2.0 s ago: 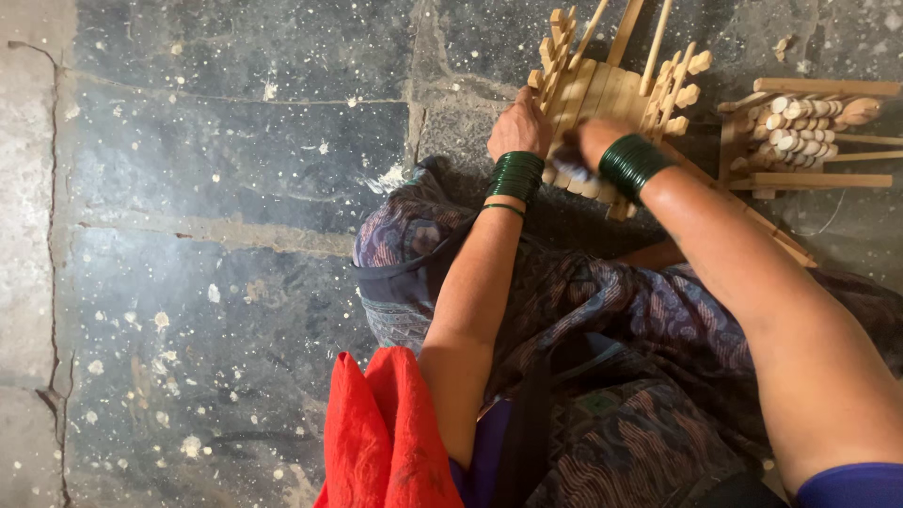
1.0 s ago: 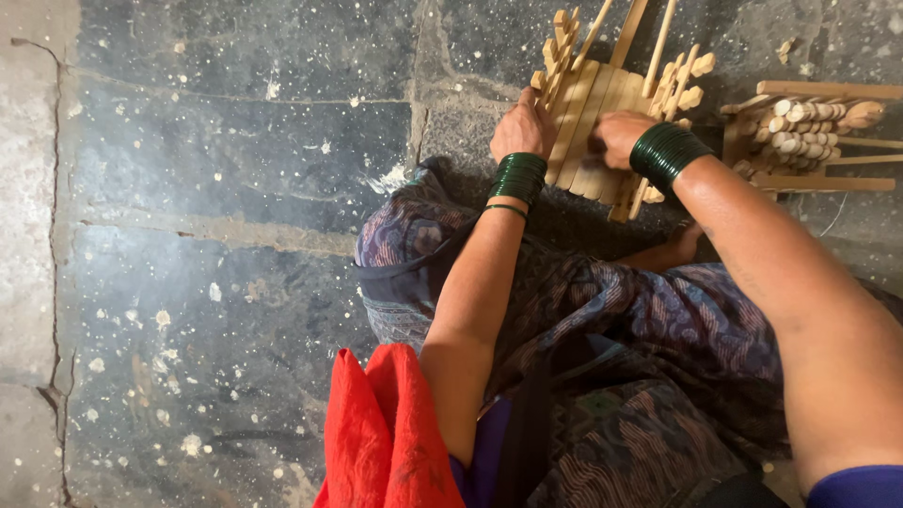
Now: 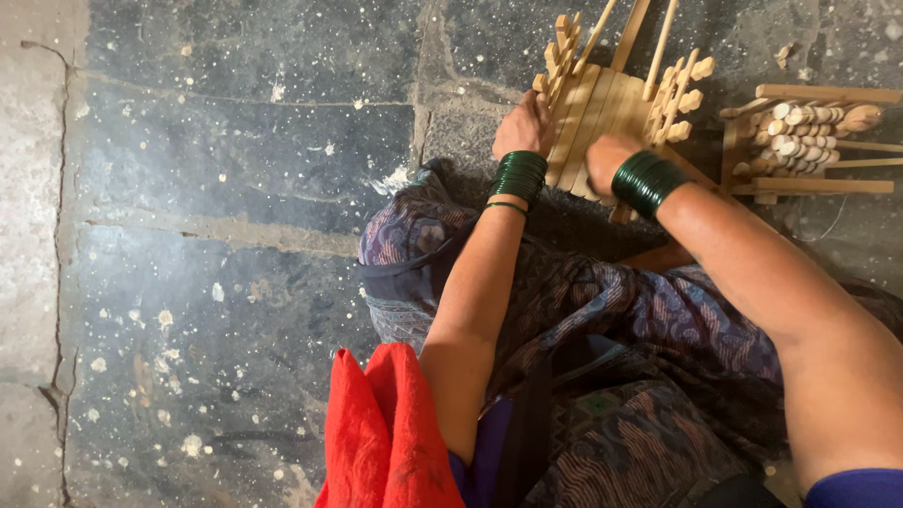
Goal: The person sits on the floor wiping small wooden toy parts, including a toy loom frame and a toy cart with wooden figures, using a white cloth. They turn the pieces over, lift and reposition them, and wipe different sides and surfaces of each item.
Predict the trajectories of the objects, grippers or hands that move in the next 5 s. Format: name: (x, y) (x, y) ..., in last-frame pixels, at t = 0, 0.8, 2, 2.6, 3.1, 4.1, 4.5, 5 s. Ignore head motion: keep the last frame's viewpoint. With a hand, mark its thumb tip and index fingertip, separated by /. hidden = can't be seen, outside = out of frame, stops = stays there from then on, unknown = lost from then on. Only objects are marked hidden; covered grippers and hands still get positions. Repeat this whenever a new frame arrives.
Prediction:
wooden toy cart frame with slatted bed and railings: (598, 121) (590, 140) (589, 143) (590, 148) (605, 116) (599, 127) stops
white cloth: hidden (565, 61) (564, 52) (579, 63) (560, 175) (654, 56) (628, 115) (642, 163)
left hand: (541, 95)/(537, 97) (533, 83)/(533, 96) (534, 82)/(532, 93) (536, 86)/(535, 96) (539, 89)/(534, 92) (532, 117)/(532, 93) (536, 124)/(532, 94) (532, 117)/(527, 92)
right hand: (602, 178)/(610, 181) (566, 72)/(571, 67) (568, 68)/(564, 33) (567, 67)/(560, 62) (578, 175)/(570, 167) (656, 86)/(665, 84) (627, 150)/(639, 152) (682, 170)/(661, 172)

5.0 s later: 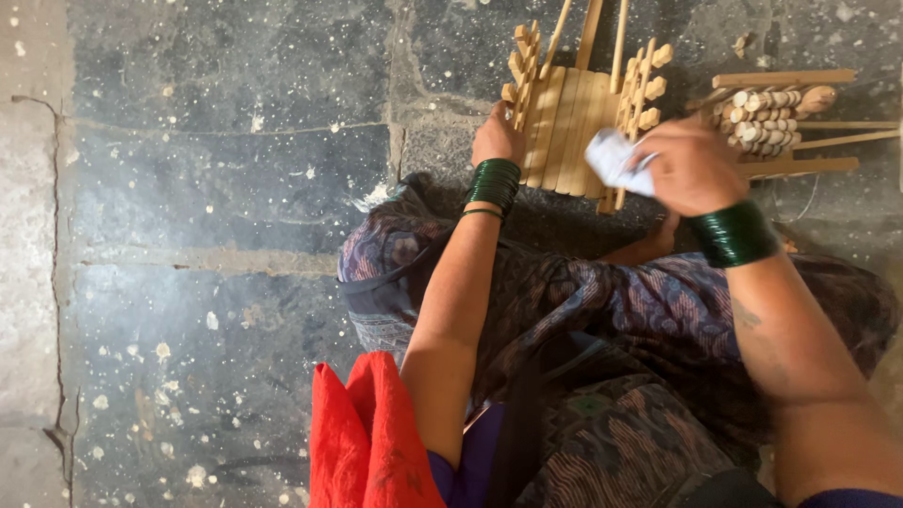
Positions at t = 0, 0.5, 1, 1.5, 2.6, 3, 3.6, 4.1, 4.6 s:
white cloth: (618, 161) (635, 144) (669, 38) (659, 94) (643, 112) (651, 41) (636, 134) (588, 159) (581, 81)
right hand: (657, 164)/(638, 167) (632, 154)/(648, 146) (678, 40)/(679, 17) (667, 115)/(652, 107) (663, 109)/(650, 100) (673, 31)/(659, 20) (659, 148)/(637, 148) (613, 178)/(589, 181) (574, 103)/(581, 100)

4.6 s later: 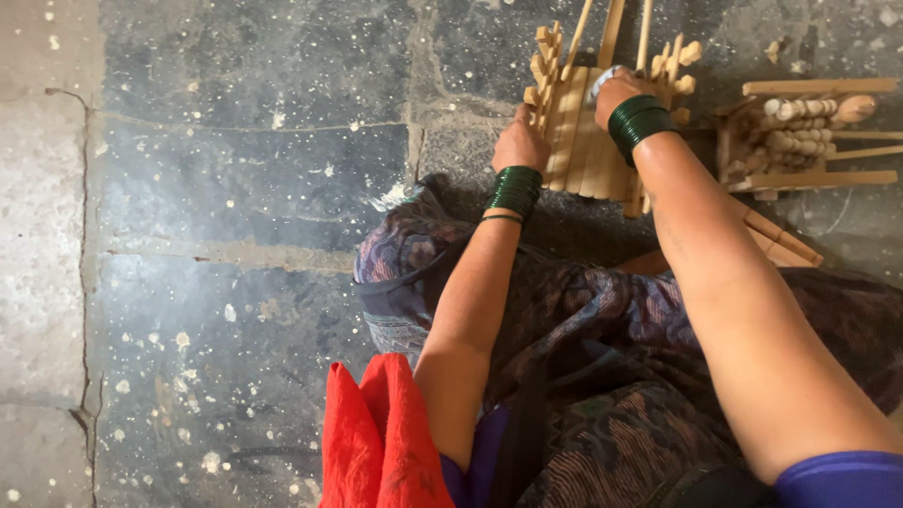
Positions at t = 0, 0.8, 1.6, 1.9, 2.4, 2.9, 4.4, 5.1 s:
wooden toy cart frame with slatted bed and railings: (590, 130) (590, 129) (615, 122) (609, 125) (621, 58) (609, 55) (575, 80) (590, 71)
white cloth: (604, 82) (662, 97) (693, 118) (681, 106) (600, 73) (581, 68) outside (489, 159)
left hand: (532, 132)/(530, 108) (524, 128)/(518, 104) (528, 120)/(530, 100) (528, 123)/(532, 105) (542, 137)/(523, 114) (590, 171)/(590, 126) (565, 160)/(563, 145) (577, 150)/(576, 131)
right hand: (596, 105)/(603, 101) (654, 137)/(666, 111) (660, 156)/(689, 120) (635, 160)/(655, 116) (559, 142)/(577, 96) (537, 129)/(563, 78) outside (509, 165)/(493, 169)

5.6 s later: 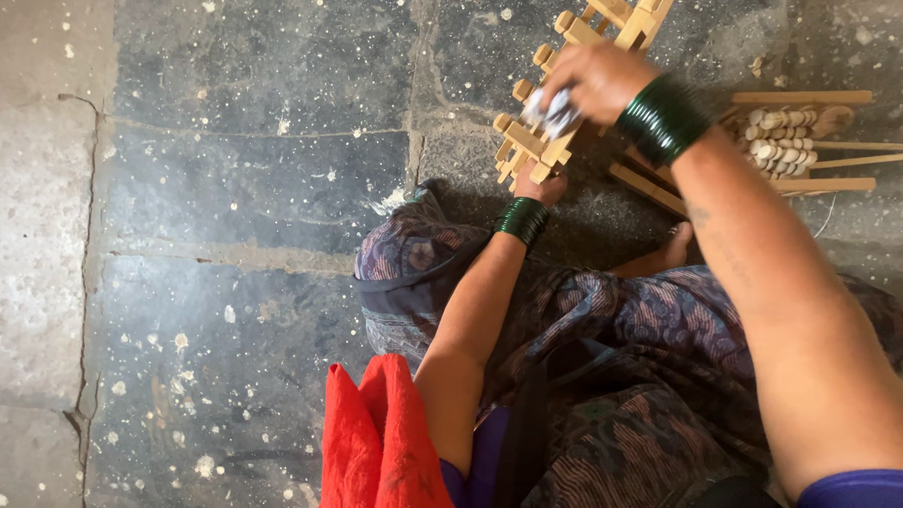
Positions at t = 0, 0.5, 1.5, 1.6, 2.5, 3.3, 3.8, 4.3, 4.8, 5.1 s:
wooden toy cart frame with slatted bed and railings: (570, 76) (571, 94) (574, 79) (572, 80) (567, 85) (564, 88) stops
white cloth: (550, 111) (613, 21) (571, 111) (580, 115) (613, 129) (648, 58) (625, 107) (600, 147) (552, 167) (553, 167)
right hand: (577, 96)/(548, 107) (620, 6)/(610, 7) (587, 139)/(579, 123) (586, 140)/(584, 120) (628, 141)/(619, 128) (666, 66)/(663, 44) (618, 107)/(612, 86) (600, 149)/(606, 130) (546, 177)/(560, 155) (543, 174)/(564, 154)

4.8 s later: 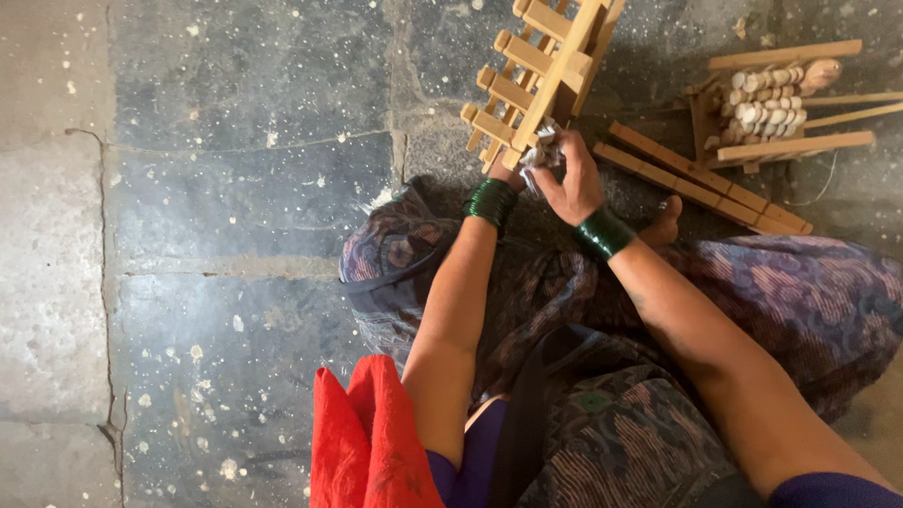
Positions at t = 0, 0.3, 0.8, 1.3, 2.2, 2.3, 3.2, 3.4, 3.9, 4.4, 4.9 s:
wooden toy cart frame with slatted bed and railings: (545, 73) (545, 77) (546, 77) (545, 76) (548, 86) (551, 85) (511, 81) (508, 104) (518, 110) (492, 109) (510, 105)
white cloth: (540, 152) (541, 153) (541, 161) (535, 200) (568, 156) (567, 153) (551, 138) (540, 122) (546, 110) (516, 121) (565, 84)
left hand: (554, 153)/(552, 129) (542, 142)/(545, 126) (545, 158)/(552, 137) (561, 156)/(547, 139) (535, 160)/(525, 139) (535, 159)/(526, 136) (488, 139)/(488, 130) (482, 139)/(478, 138) (498, 136)/(496, 144) (461, 134)/(405, 130) (489, 143)/(436, 137)
right hand: (536, 163)/(547, 140) (531, 161)/(550, 138) (536, 168)/(543, 143) (528, 172)/(531, 149) (559, 140)/(565, 117) (561, 145)/(565, 124) (559, 151)/(558, 112) (541, 141)/(546, 102) (553, 133)/(550, 93) (527, 139)/(520, 107) (591, 93)/(563, 81)

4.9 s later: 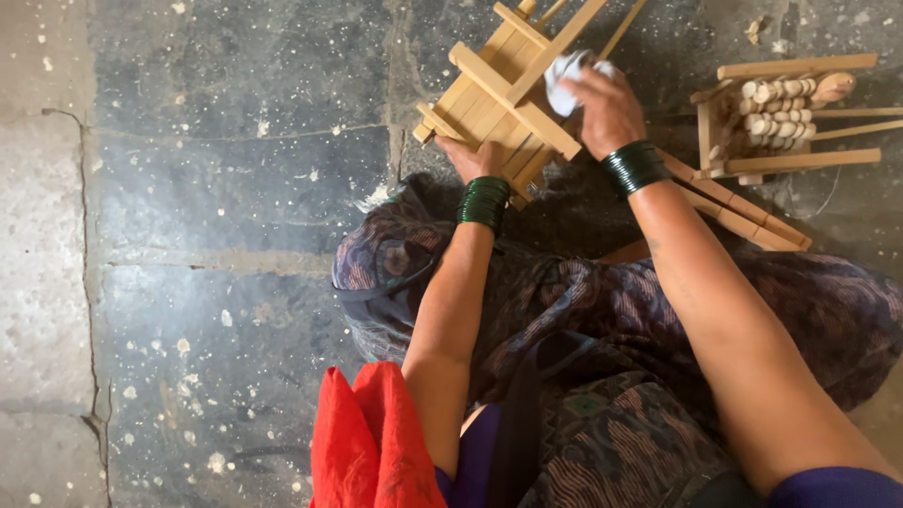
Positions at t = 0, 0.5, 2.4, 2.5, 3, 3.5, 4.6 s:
wooden toy cart frame with slatted bed and railings: (511, 99) (518, 101) (550, 55) (554, 49) (572, 90) (576, 98) (562, 87)
white cloth: (569, 80) (599, 112) outside outside (616, 16) outside (609, 31)
left hand: (488, 137)/(434, 128) (494, 135)/(434, 132) (545, 144)/(498, 116) (540, 157)/(498, 127) (537, 130)/(484, 99) (526, 116)/(500, 101) (540, 125)/(500, 87)
right hand: (595, 91)/(567, 77) (616, 131)/(591, 124) outside outside (627, 32)/(614, 11) (644, 3)/outside (588, 46)/(617, 5)

